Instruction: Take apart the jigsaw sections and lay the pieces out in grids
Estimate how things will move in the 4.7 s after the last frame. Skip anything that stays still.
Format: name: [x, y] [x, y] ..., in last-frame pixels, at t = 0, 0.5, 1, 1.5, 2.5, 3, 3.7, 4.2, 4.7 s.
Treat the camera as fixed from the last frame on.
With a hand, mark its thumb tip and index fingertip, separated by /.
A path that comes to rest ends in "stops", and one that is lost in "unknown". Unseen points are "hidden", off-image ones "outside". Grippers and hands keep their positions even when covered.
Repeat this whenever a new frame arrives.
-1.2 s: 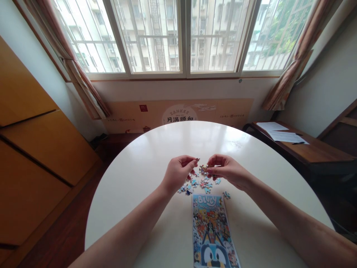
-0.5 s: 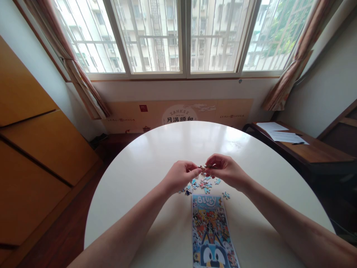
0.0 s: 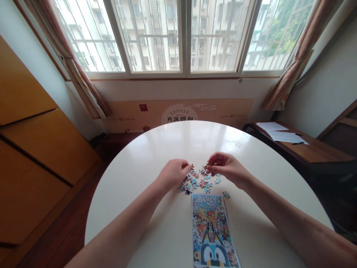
left hand: [192, 166]/[190, 173] [192, 167]/[190, 172] [191, 165]/[188, 172] [202, 171]/[202, 174] [202, 166]/[200, 169] [191, 155]/[190, 157] [189, 164]/[189, 160] [198, 165]/[198, 169] [192, 169]/[192, 169]
right hand: [206, 169]/[209, 164] [204, 170]/[208, 166] [204, 169]/[208, 166] [202, 175]/[200, 158] [203, 166]/[202, 156] [207, 160]/[207, 153] [204, 165]/[205, 164] [206, 163]/[206, 160] [202, 170]/[201, 169]

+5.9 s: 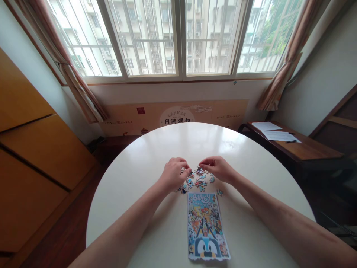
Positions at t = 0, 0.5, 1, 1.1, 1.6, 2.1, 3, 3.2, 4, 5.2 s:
Bluey picture sheet: [206, 224] [206, 224] [206, 224] [206, 224] [219, 238] [231, 240] [230, 238] [230, 238] hidden [204, 251]
pile of jigsaw pieces: [196, 180] [196, 180] [192, 182] [191, 181] [192, 182] [183, 180] [177, 181] [172, 180] [130, 164] [137, 159]
left hand: [190, 170]/[190, 172] [185, 166]/[187, 163] [188, 167]/[189, 158] [189, 168]/[190, 158] [202, 180]/[204, 168] [210, 175]/[207, 166] [170, 196]/[164, 170] [154, 190]/[150, 168] [106, 157]/[113, 153] [188, 164]/[190, 160]
right hand: [199, 167]/[197, 167] [218, 185]/[208, 163] [207, 180]/[203, 166] [203, 178]/[199, 165] [238, 256]/[214, 226] [234, 233]/[222, 226] [179, 200]/[173, 166] [168, 198]/[165, 167] [123, 174]/[127, 154] [206, 232]/[191, 198]

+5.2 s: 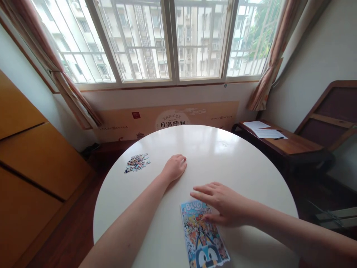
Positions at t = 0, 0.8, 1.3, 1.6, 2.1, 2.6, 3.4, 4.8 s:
Bluey picture sheet: [202, 233] [210, 237] stops
pile of jigsaw pieces: [137, 162] [137, 162] [137, 162] [137, 162] [140, 162] [165, 162] [188, 174] [191, 172]
left hand: [186, 164]/[187, 160] [185, 164]/[181, 157] [185, 164]/[181, 157] [172, 158]/[171, 153] [143, 155]/[144, 152] [171, 163]/[169, 155] [179, 158]/[182, 156] [197, 183]/[196, 167]
right hand: [204, 220]/[189, 193] [196, 173]/[190, 161] [196, 171]/[191, 166] [201, 208]/[195, 197] [205, 215]/[202, 202] [198, 162]/[198, 164] [201, 161]/[196, 160] [204, 176]/[201, 172]

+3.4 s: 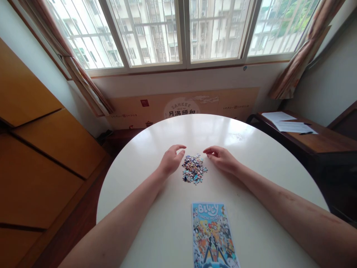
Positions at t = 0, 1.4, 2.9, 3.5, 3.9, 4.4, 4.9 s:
left hand: [184, 151]/[187, 148] [203, 179]/[203, 162] [183, 176]/[170, 178] [180, 179]/[170, 179] [179, 178]/[170, 178] [181, 176]/[171, 177] [177, 177]/[170, 177]
right hand: [209, 155]/[203, 154] [212, 172]/[208, 168] [204, 162]/[201, 163] [196, 188]/[190, 188] [199, 184]/[190, 181] [199, 179]/[190, 173] [200, 176]/[192, 174]

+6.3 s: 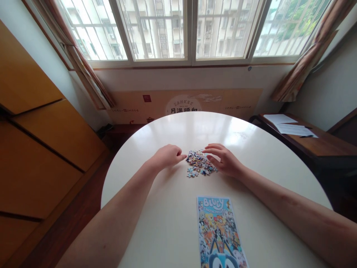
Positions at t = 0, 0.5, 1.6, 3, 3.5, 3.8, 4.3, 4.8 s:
dark jigsaw piece: hidden hidden [189, 159] [178, 158] [182, 159] stops
left hand: [187, 157]/[176, 162] [187, 155]/[181, 159] [188, 158]/[189, 159] [177, 161]/[178, 158] [180, 155]/[180, 154] [187, 153]/[189, 147] [192, 152]/[191, 143] [198, 155]/[194, 145]
right hand: [208, 157]/[202, 153] [205, 167]/[198, 165] [208, 163]/[203, 163] [207, 171]/[196, 163] [207, 163]/[198, 156] [207, 160]/[200, 149] [206, 161]/[199, 150] [206, 157]/[200, 148]

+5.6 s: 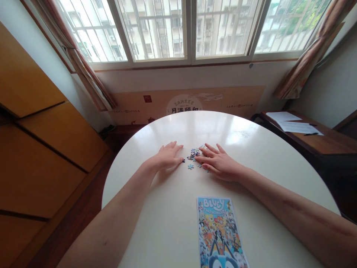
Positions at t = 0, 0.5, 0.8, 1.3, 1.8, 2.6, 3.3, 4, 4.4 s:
dark jigsaw piece: hidden hidden hidden [191, 157] [190, 157] [173, 154] [173, 160] stops
left hand: [183, 159]/[182, 146] [183, 156]/[179, 146] [183, 153]/[182, 145] [193, 160]/[191, 160] [191, 159]/[192, 159] [174, 154]/[173, 153] [174, 158]/[176, 159] [181, 161]/[180, 159] [172, 161]/[174, 160]

